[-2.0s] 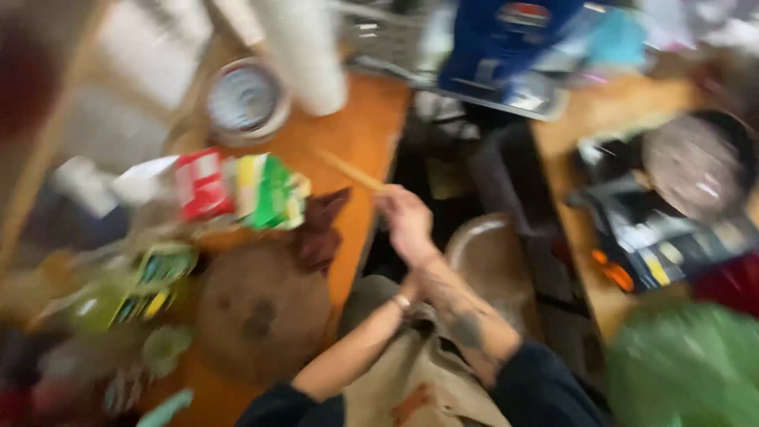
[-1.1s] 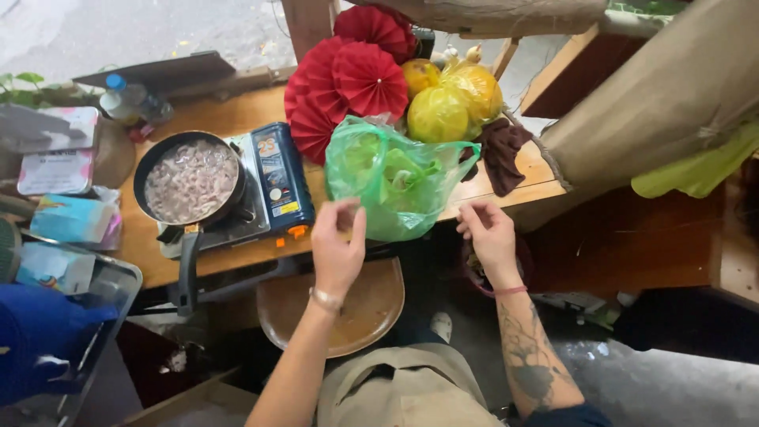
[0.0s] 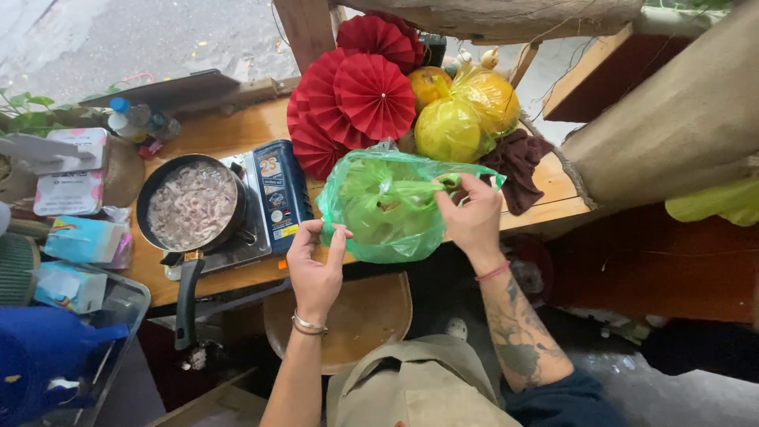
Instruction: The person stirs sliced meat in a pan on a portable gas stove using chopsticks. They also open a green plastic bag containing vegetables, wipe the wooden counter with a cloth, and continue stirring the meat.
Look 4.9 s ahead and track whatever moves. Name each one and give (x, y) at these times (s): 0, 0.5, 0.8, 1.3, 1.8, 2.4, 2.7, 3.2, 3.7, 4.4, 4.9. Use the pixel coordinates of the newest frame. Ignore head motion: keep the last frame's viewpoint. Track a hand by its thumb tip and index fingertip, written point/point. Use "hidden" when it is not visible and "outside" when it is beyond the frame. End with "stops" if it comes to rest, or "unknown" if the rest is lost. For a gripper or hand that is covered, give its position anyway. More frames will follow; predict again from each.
left hand: (342, 230)/(339, 231) (342, 227)/(340, 226) (349, 233)/(319, 210) (399, 203)/(400, 203) (399, 206)/(397, 203) (392, 198)/(392, 191) (391, 188)/(390, 185) (386, 178)/(385, 177) (384, 177)/(382, 175) (374, 162)/(375, 155) (378, 170)/(381, 166)
right hand: (438, 186)/(441, 181) (440, 162)/(444, 158) (431, 172)/(436, 166) (428, 180)/(430, 174) (425, 167)/(429, 166) (430, 164)/(435, 165) (430, 165)/(435, 166) (413, 188)/(418, 198) (379, 193)/(378, 193) (400, 185)/(400, 179) (416, 192)/(408, 185)

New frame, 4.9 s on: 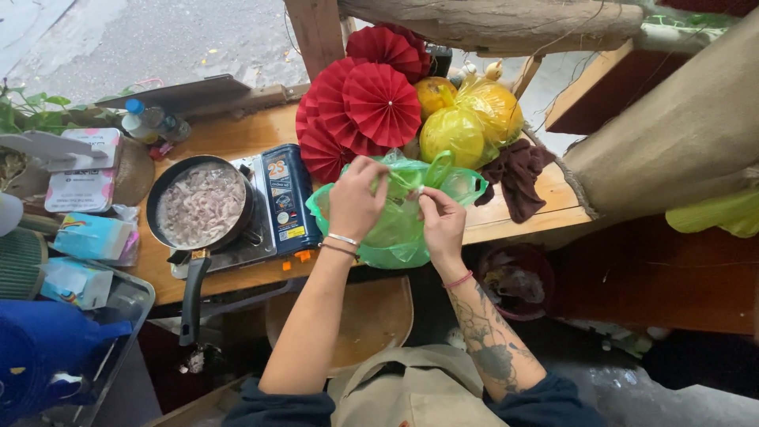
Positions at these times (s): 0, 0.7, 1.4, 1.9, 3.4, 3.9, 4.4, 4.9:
left hand: (386, 177)/(389, 173) (416, 190)/(412, 167) (426, 185)/(420, 166) (399, 138)/(404, 149) (390, 176)/(408, 180) (425, 195)/(431, 208) (403, 181)/(430, 171) (401, 174)/(425, 170)
right hand: (422, 199)/(415, 191) (415, 193)/(411, 181) (426, 167)/(427, 163) (439, 154)/(436, 148) (425, 177)/(410, 171) (420, 171)/(417, 148) (476, 177)/(488, 171) (466, 195)/(479, 198)

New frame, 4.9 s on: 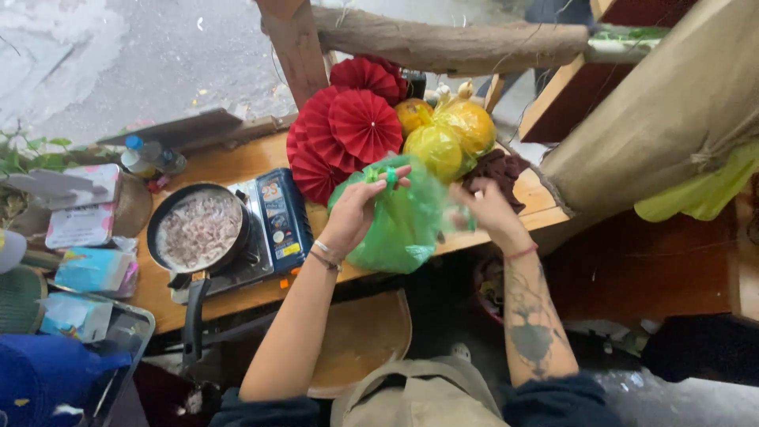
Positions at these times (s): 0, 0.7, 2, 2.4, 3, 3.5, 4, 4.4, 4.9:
green plastic bag: (391, 221) (388, 227) (606, 302) (630, 249) (630, 237) (610, 245) (598, 247) (596, 247) (589, 235)
left hand: (384, 183)/(405, 178) (383, 194)/(396, 184) (662, 260)/(670, 262) (694, 186)/(696, 185) (690, 164)/(689, 164) (674, 186)/(677, 183) (672, 175)/(667, 174) (672, 181)/(656, 172) (443, 346)/(444, 343)
right hand: (446, 202)/(460, 205) (394, 177)/(395, 186) (678, 270)/(683, 275) (716, 189)/(716, 197) (712, 163)/(723, 174) (681, 180)/(674, 188) (664, 183)/(659, 180) (672, 185)/(666, 183) (533, 312)/(530, 306)

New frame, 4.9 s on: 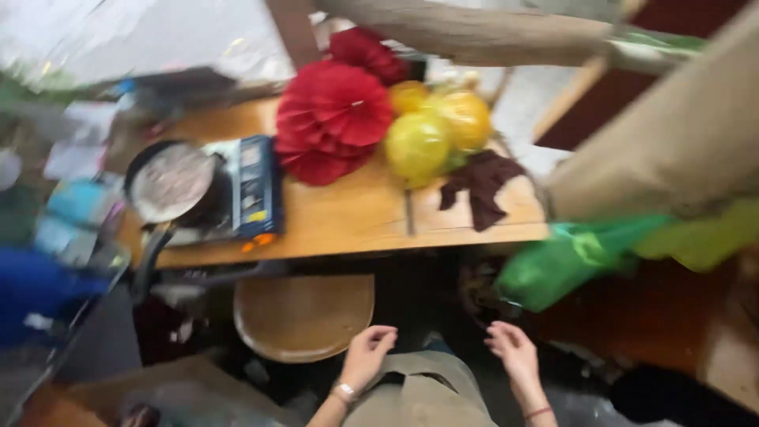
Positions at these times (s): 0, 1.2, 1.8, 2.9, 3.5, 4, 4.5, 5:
dark brown cloth: (479, 184) (328, 213) (459, 212) (364, 244) (427, 212) (486, 183) (463, 198) (463, 198)
left hand: (386, 335)/(390, 332) (330, 316)/(337, 314) (358, 295)/(363, 296) (363, 235)/(373, 240) (364, 264)/(373, 254) (310, 299)/(318, 291) (255, 317)/(265, 308) (267, 400)/(283, 407)
right hand: (489, 324)/(489, 317) (306, 230)/(314, 211) (428, 217)/(440, 217) (372, 247)/(378, 232) (429, 225)/(433, 202) (482, 192)/(498, 173) (337, 259)/(336, 261) (235, 360)/(243, 361)

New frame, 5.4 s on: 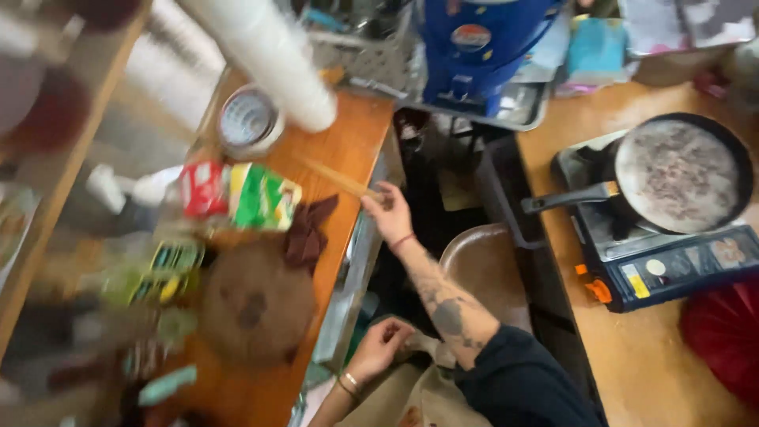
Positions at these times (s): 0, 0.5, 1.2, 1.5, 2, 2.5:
pair of wooden chopsticks: (339, 178) (543, 158) outside outside (722, 216) (756, 206)
left hand: (406, 333)/(408, 338) (441, 266)/(444, 272) (552, 208)/(557, 218) (556, 209)/(564, 218) stops
right hand: (354, 206)/(364, 195) (725, 267)/(675, 249) outside outside/(746, 237) (735, 237)/(719, 231) (744, 232)/(723, 219)

